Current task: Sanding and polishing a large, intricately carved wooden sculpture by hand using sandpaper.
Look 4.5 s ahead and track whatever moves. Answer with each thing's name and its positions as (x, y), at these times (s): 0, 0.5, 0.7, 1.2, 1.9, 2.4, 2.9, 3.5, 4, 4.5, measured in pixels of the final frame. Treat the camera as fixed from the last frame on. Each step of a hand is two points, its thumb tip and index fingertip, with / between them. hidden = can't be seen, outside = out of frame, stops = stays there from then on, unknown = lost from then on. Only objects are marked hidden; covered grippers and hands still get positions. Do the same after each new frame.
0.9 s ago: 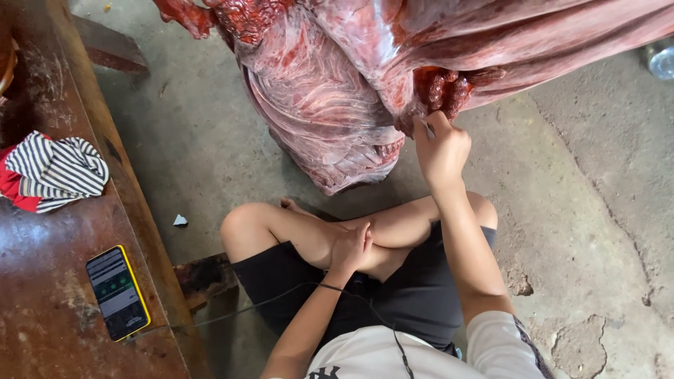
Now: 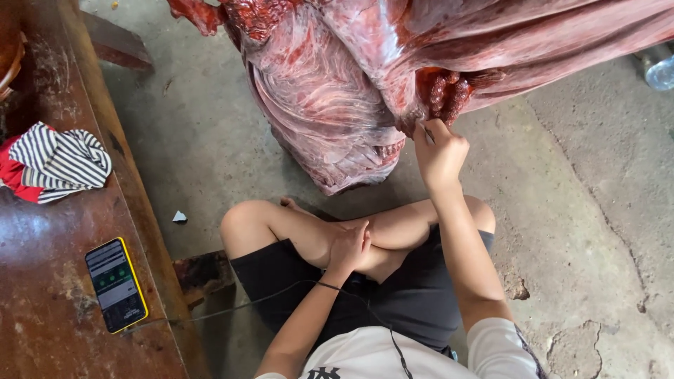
small piece of sandpaper: (428, 134) (423, 143) (424, 147) (420, 141) (413, 132) (409, 130) (411, 133) (414, 130) (416, 137) (416, 143)
right hand: (421, 124)/(423, 130) (418, 137)/(419, 139) (417, 137)/(418, 139) (412, 132)/(415, 140) (403, 123)/(415, 143) (402, 121)/(411, 139) (402, 128)/(413, 144) (403, 125)/(412, 135) (402, 127)/(411, 131) (403, 135)/(409, 143)

